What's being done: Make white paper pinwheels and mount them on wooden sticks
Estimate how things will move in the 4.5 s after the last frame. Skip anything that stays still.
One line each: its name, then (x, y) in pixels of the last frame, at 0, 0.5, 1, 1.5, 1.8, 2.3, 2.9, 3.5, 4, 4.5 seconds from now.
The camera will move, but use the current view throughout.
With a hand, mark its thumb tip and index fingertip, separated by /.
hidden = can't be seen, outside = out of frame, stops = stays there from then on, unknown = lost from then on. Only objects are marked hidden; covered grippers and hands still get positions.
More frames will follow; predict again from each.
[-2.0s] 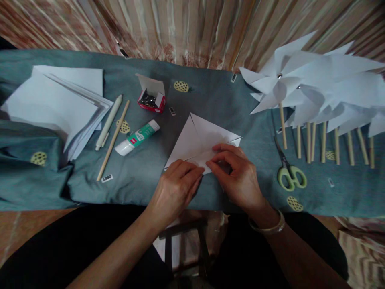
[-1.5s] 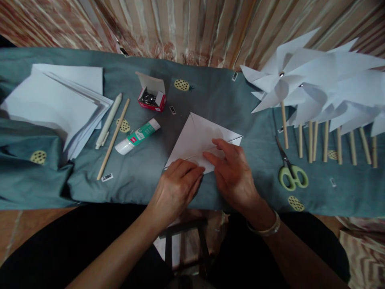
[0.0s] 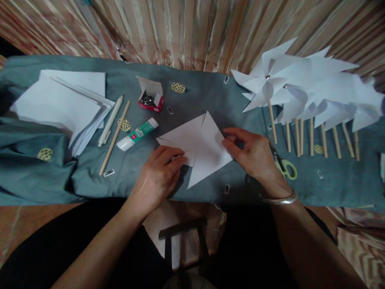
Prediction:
left hand: (179, 164)/(189, 161) (201, 186)/(203, 179) (196, 182)/(197, 180) (196, 183)/(196, 185) (196, 187)/(197, 184) (196, 188)/(206, 174) (198, 190)/(205, 178) (198, 190)/(205, 178) (200, 189)/(205, 180) (199, 188)/(203, 183)
right hand: (226, 141)/(222, 132) (223, 155)/(222, 148) (228, 160)/(216, 156) (212, 158)/(207, 159) (204, 159)/(201, 161) (203, 159)/(198, 161) (201, 158)/(199, 159) (203, 158)/(201, 161) (203, 159)/(193, 157) (201, 169)/(188, 158)

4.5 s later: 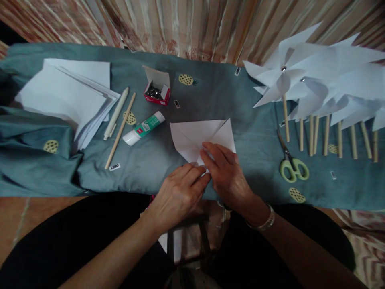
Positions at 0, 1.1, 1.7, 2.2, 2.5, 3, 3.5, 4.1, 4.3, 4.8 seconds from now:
white paper pinwheel: (202, 148) (203, 146) (204, 144) (212, 153) (216, 149) stops
left hand: (207, 185)/(210, 179) (203, 184)/(211, 175) (195, 180)/(205, 171) (188, 165)/(196, 157) (220, 190)/(223, 180) (213, 183)/(216, 178) (214, 185)/(218, 180) (214, 185)/(218, 179) (215, 187)/(225, 173) (216, 187)/(224, 178)
right hand: (208, 166)/(195, 153) (228, 128)/(223, 116) (224, 130)/(220, 117) (240, 153)/(239, 145) (242, 155)/(245, 151) (248, 169)/(240, 161) (234, 166)/(233, 165) (227, 158)/(224, 161) stops

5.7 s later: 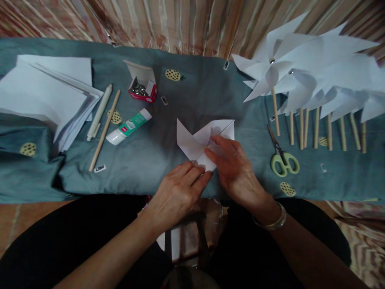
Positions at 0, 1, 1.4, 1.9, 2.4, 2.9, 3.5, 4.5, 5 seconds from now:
left hand: (206, 185)/(211, 175) (204, 182)/(213, 172) (184, 160)/(193, 155) (212, 186)/(212, 173) (206, 180)/(209, 175) (205, 180)/(208, 175) (205, 189)/(215, 175) (205, 184)/(213, 175) (204, 182)/(213, 175)
right hand: (217, 161)/(201, 154) (225, 129)/(217, 113) (240, 138)/(239, 125) (231, 164)/(229, 148) (240, 159)/(234, 152) (232, 175)/(229, 171) (216, 159)/(214, 162) (216, 160)/(207, 159) (217, 162)/(206, 164)

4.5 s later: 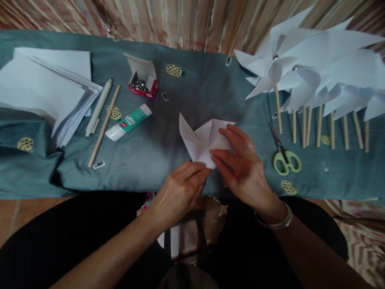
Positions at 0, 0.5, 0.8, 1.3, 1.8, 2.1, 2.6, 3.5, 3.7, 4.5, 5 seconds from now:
left hand: (206, 181)/(214, 172) (205, 179)/(214, 172) (205, 179)/(214, 174) (205, 179)/(214, 175) (205, 178)/(216, 175) (206, 177)/(217, 174) (205, 179)/(215, 174) (198, 156)/(204, 152) (198, 157)/(203, 152) (203, 159)/(207, 155) (202, 159)/(206, 157)
right hand: (217, 157)/(208, 156) (218, 159)/(207, 161) (218, 161)/(205, 161) (215, 161)/(200, 153) (215, 159)/(200, 149) (214, 160)/(198, 149) (214, 163)/(197, 150) (218, 162)/(200, 148) (219, 162)/(199, 148) (219, 160)/(201, 150) (220, 161)/(202, 149)

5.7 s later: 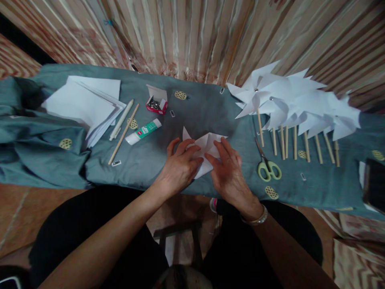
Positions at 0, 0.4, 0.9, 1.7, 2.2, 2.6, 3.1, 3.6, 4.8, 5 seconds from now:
white paper pinwheel: (203, 154) (203, 155) (202, 155) (201, 155) (198, 154) (187, 147) (178, 149) (174, 152) (141, 135) (66, 104)
left hand: (199, 164)/(204, 164) (200, 164)/(203, 163) (197, 163)/(202, 161) (181, 150)/(183, 146) (186, 149)/(191, 150) (178, 164)/(189, 153) (184, 163)/(180, 149) (180, 158)/(178, 149) (139, 140)/(138, 133) (74, 110)/(70, 103)
right hand: (214, 168)/(200, 151) (215, 171)/(201, 160) (210, 174)/(200, 160) (211, 164)/(199, 161) (207, 164)/(197, 158) (180, 188)/(189, 150) (178, 179)/(179, 153) (187, 168)/(174, 159) (206, 129)/(203, 123) (182, 131)/(181, 130)

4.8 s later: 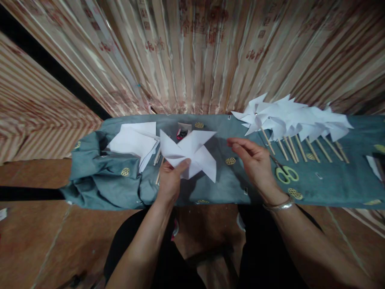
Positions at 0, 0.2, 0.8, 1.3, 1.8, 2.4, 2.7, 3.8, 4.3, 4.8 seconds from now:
white paper pinwheel: (190, 156) (152, 143) (146, 142) (151, 141) (152, 141) (150, 140) (163, 139) (197, 140) stops
small metal thumbtack: hidden hidden hidden hidden hidden hidden (214, 137) (228, 151) (225, 154) (225, 157)
left hand: (191, 159)/(186, 154) (158, 145)/(152, 142) (149, 145)/(142, 142) (154, 145)/(149, 142) (155, 144)/(150, 141) (154, 143)/(148, 140) (166, 142)/(161, 139) (199, 143)/(195, 140) stops
right hand: (233, 146)/(228, 142) (215, 149)/(212, 149) (182, 132)/(181, 131) (182, 134)/(181, 132) (183, 134)/(182, 132) (186, 128)/(184, 131) (214, 140)/(211, 143) (229, 152)/(227, 154) (228, 157)/(224, 154) (227, 158)/(222, 157)

